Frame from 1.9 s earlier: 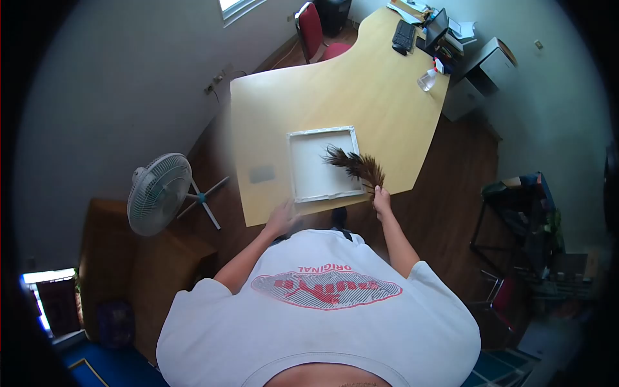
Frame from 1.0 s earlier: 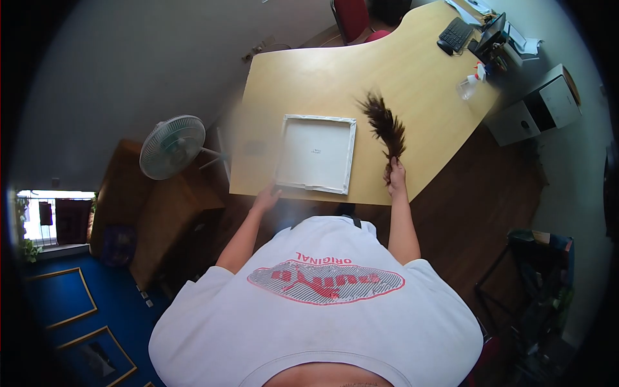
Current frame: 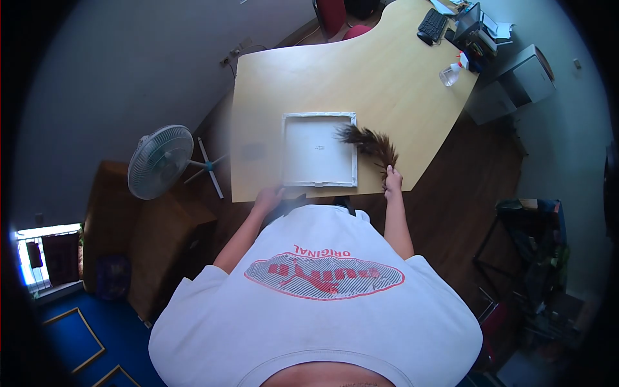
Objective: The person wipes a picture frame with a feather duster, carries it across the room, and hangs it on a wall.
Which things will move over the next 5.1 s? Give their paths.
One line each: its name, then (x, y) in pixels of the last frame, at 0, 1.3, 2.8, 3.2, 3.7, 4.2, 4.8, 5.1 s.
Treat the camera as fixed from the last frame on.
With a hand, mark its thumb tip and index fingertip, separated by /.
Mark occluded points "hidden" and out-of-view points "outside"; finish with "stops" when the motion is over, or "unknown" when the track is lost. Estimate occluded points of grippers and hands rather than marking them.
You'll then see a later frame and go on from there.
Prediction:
brown feather duster: (375, 146) (382, 195) (348, 194) (342, 192) (331, 187) (355, 167) (367, 122) (369, 139)
left hand: (283, 190)/(281, 183) (260, 199)/(263, 179) (267, 223)/(257, 203) (258, 206)/(247, 190) (257, 200)/(251, 176) (261, 173)/(256, 157) (263, 161)/(255, 147) (264, 161)/(256, 146)
right hand: (389, 164)/(385, 167) (371, 223)/(365, 220) (369, 208)/(368, 211) (363, 213)/(363, 213) (335, 206)/(344, 206) (361, 185)/(357, 195) (377, 135)/(374, 145) (380, 151)/(379, 161)

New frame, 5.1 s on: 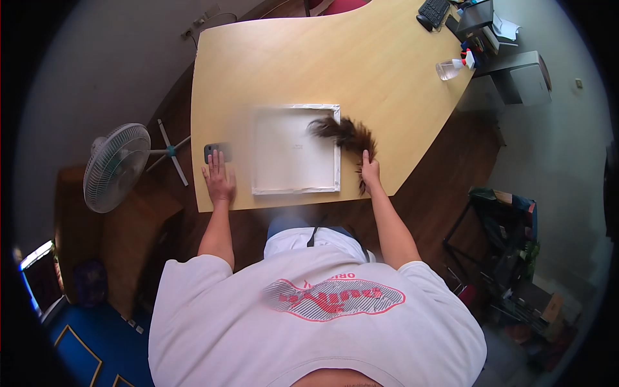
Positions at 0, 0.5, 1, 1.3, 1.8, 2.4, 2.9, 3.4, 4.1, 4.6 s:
brown feather duster: (352, 136) (355, 163) (366, 138) (357, 124) (349, 151) (330, 184) (304, 197) (312, 193) (313, 188) (285, 195)
left hand: (232, 170)/(221, 152) (231, 172)/(222, 154) (232, 172)/(222, 155) (231, 170)/(221, 153) (238, 172)/(226, 149) (228, 191)/(224, 161) unknown
right hand: (364, 152)/(362, 161) (371, 176)/(370, 183) (380, 145)/(378, 155) (365, 137)/(359, 148) (353, 170)/(347, 180) (335, 204)/(327, 212) (302, 218)/(307, 214) (312, 216)/(316, 213) (317, 211)/(319, 210) (290, 213)/(291, 213)

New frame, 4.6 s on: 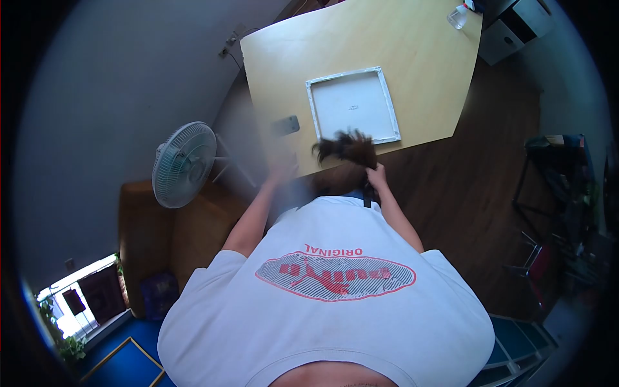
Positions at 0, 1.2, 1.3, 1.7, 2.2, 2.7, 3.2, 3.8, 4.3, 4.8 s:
brown feather duster: (353, 149) (298, 135) (313, 124) (314, 112) (324, 95) (346, 75) (384, 80) (319, 106) (288, 106) (297, 94)
left hand: (296, 167)/(292, 152) (271, 171)/(275, 150) (272, 170)/(275, 149) (277, 159)/(275, 142) (288, 152)/(277, 136) unknown
right hand: (362, 165)/(362, 166) (308, 151)/(308, 156) (310, 149)/(310, 152) (322, 132)/(328, 133) (340, 102)/(345, 106) (357, 92)/(358, 96) (394, 100)/(395, 105) (346, 145)/(344, 134) (377, 114)/(373, 110) (328, 132)/(322, 98)

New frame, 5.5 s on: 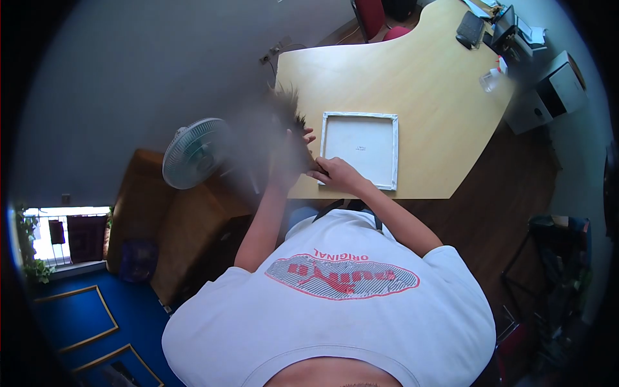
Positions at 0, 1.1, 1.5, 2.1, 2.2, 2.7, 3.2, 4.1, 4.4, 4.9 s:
brown feather duster: (295, 135) (384, 199) (389, 141) (397, 135) (395, 138) (393, 147) (381, 170) (389, 166) (395, 179) (386, 188)
left hand: (288, 133)/(305, 131) (297, 218)/(297, 202) (308, 210)/(299, 197) (318, 201)/(305, 188) (314, 198)/(303, 185) (304, 186)/(300, 172) unknown
right hand: (310, 174)/(321, 170) (384, 226)/(393, 234) (398, 164)/(407, 168) (408, 162)/(415, 164) (407, 164)/(414, 166) (391, 176)/(397, 178) (376, 200)/(381, 202) (389, 190)/(396, 194) (387, 208)/(394, 213) (375, 214)/(380, 222)

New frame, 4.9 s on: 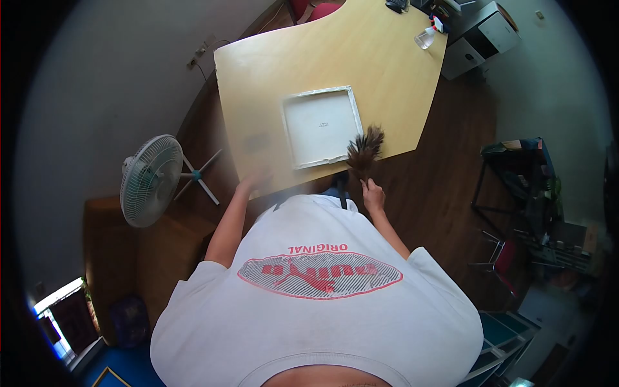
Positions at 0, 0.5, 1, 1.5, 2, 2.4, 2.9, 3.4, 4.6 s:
brown feather duster: (364, 154) (344, 162) (349, 173) (347, 176) (328, 183) (310, 179) (294, 183) (279, 179) (282, 122)
left hand: (273, 175)/(268, 162) (274, 191)/(266, 172) (274, 197)/(264, 176) (267, 223)/(261, 201) (259, 222)/(252, 197) (246, 213)/(248, 194) (233, 206)/(243, 191) (236, 199)/(242, 184) (251, 188)/(245, 169)
right hand: (361, 182)/(368, 187) (343, 190)/(351, 195) (349, 200)/(356, 203) (338, 197)/(343, 202) (316, 207)/(321, 212) (297, 203)/(302, 212) (279, 205)/(284, 213) (275, 206)/(283, 213) (298, 145)/(305, 145)

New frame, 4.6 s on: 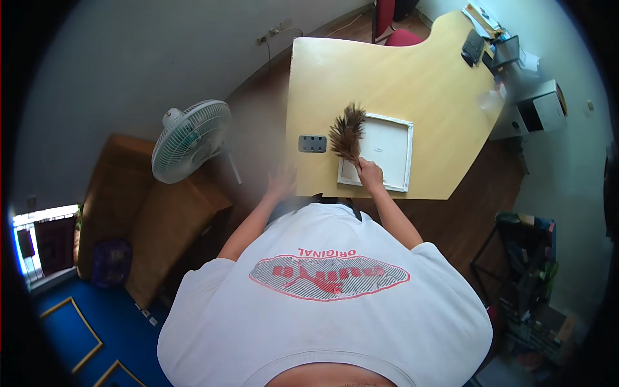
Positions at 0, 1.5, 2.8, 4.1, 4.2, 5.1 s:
brown feather duster: (347, 136) (438, 154) (412, 147) (402, 177) (413, 187) (364, 189)
left hand: (295, 186)/(295, 166) (296, 197)/(295, 176) (296, 199)/(294, 176) (301, 196)/(297, 173) (303, 197)/(298, 172) (299, 192)/(302, 167)
right hand: (355, 162)/(361, 165) (422, 158)/(414, 164) (402, 161)/(404, 168) (398, 198)/(397, 205) (399, 199)/(398, 206) (365, 215)/(369, 221)

